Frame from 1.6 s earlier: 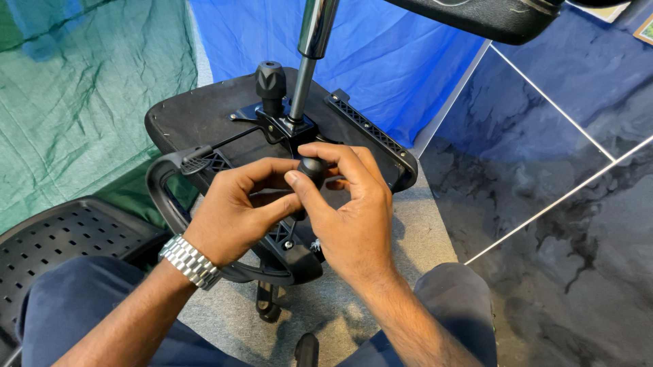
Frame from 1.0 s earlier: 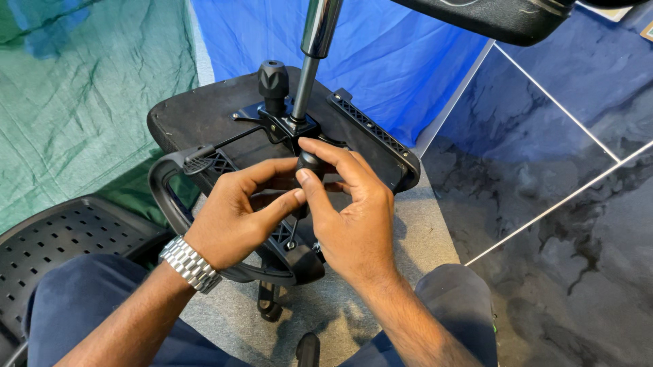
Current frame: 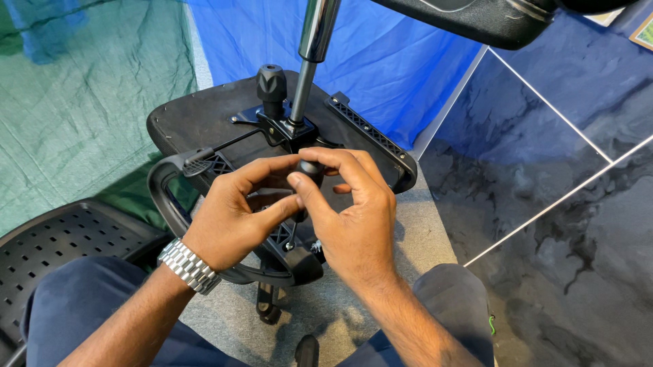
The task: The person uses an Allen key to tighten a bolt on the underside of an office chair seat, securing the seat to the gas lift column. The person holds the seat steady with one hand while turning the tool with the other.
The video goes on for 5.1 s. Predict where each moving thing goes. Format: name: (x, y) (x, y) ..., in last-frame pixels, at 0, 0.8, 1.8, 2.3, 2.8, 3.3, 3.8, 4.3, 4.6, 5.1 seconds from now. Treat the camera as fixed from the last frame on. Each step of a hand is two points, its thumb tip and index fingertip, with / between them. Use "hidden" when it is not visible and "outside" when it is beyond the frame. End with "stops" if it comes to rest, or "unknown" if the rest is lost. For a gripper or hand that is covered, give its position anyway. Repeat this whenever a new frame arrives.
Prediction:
right hand: (295, 180)/(303, 153) (303, 180)/(301, 144) (299, 179)/(299, 145) (294, 179)/(294, 148) (304, 179)/(305, 142) (306, 175)/(308, 142) (303, 168)/(301, 139) (302, 169)/(300, 140) (309, 168)/(302, 137) (307, 171)/(301, 134)

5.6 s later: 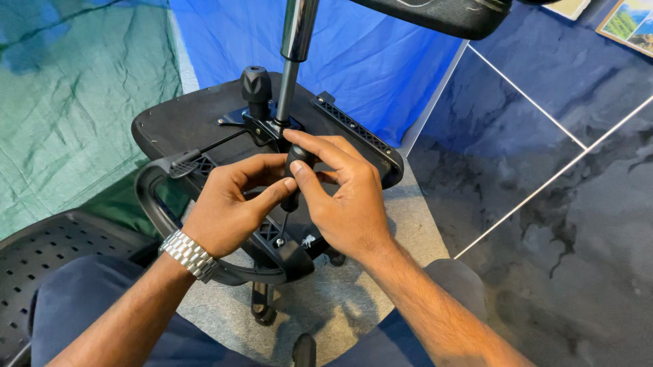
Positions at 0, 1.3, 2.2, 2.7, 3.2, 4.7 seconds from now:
right hand: (294, 164)/(287, 131) (288, 169)/(286, 145) (294, 168)/(290, 142) (287, 167)/(287, 143) (293, 172)/(289, 141) (293, 177)/(296, 144)

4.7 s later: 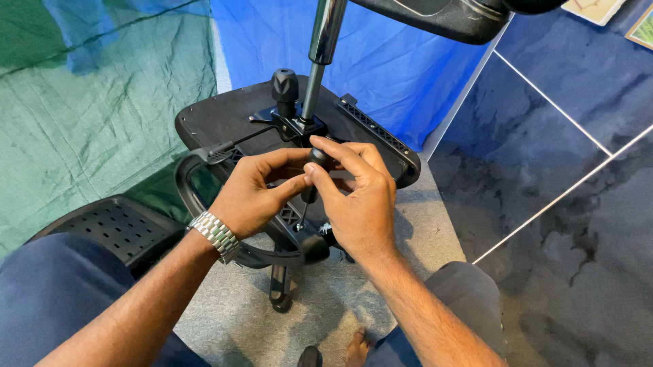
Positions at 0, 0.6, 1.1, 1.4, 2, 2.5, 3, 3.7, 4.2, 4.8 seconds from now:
right hand: (308, 168)/(312, 138) (306, 164)/(312, 136) (306, 160)/(307, 139) (303, 159)/(304, 130) (304, 160)/(304, 131) (306, 160)/(307, 130) (310, 158)/(305, 130) (305, 163)/(306, 141) (300, 165)/(298, 141) (299, 163)/(294, 130)

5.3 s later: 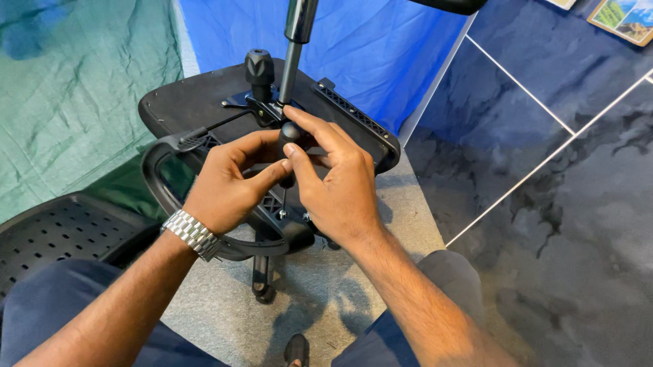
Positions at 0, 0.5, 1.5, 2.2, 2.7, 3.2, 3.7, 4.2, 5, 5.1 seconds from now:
left hand: (290, 164)/(294, 139) (289, 166)/(293, 137) (286, 163)/(286, 142) (287, 165)/(288, 139) (290, 164)/(293, 138) (289, 168)/(292, 141) (291, 172)/(294, 144) (266, 212)/(281, 196) (283, 220)/(274, 216) (285, 220)/(273, 213)

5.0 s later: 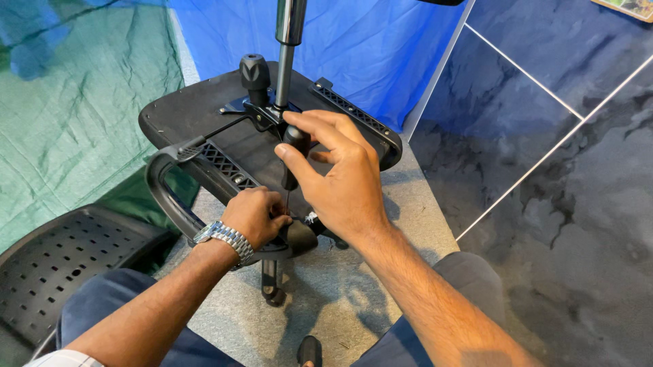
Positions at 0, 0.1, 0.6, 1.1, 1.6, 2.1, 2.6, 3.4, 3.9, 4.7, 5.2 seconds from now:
black-handled screwdriver: (291, 168) (291, 170) (291, 166) (301, 165) (298, 163) (298, 170) (296, 167) (284, 173) (292, 165) (321, 156) (333, 162)
small metal screw: hidden hidden hidden hidden hidden hidden (280, 215) (282, 219) hidden hidden (288, 158)
left hand: (287, 219)/(278, 216) (289, 220)/(277, 213) (283, 219)/(278, 214) (285, 219)/(273, 216) (280, 219)/(280, 211) (286, 220)/(274, 215) (281, 224)/(280, 205) (282, 222)/(283, 210) (282, 217)/(283, 210) (270, 173)/(261, 169) (270, 179)/(257, 162)
right hand: (285, 151)/(286, 117) (284, 151)/(284, 118) (283, 157)/(287, 107) (304, 150)/(313, 106) (304, 150)/(310, 102) (286, 158)/(305, 98) (293, 154)/(301, 117) (272, 156)/(273, 123) (287, 157)/(289, 102) (317, 145)/(330, 93) (329, 155)/(342, 104)

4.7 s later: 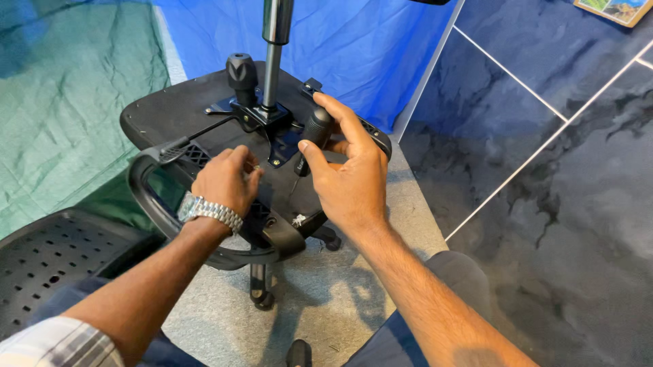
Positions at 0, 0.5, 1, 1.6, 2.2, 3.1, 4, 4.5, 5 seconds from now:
black-handled screwdriver: (306, 156) (319, 162) (316, 152) (309, 147) (297, 146) (291, 142) (288, 145) (289, 146) (297, 148)
black office chair seat with gas lift and armrest: (254, 134) (250, 135) (264, 134) (254, 135) (245, 139) (241, 141) (248, 140) stops
left hand: (258, 174)/(249, 169) (259, 179)/(245, 163) (244, 220)/(242, 169) (281, 218)/(261, 173) (297, 219)/(266, 178) (299, 222)/(270, 186) (270, 227)/(259, 196) (252, 209)/(253, 188) (267, 221)/(280, 234)
right hand: (302, 145)/(315, 92) (315, 155)/(328, 104) (311, 144)/(326, 93) (303, 138)/(318, 88) (293, 136)/(307, 87) (290, 134)/(302, 85) (285, 135)/(298, 87) (284, 133)/(297, 86) (293, 140)/(305, 96)

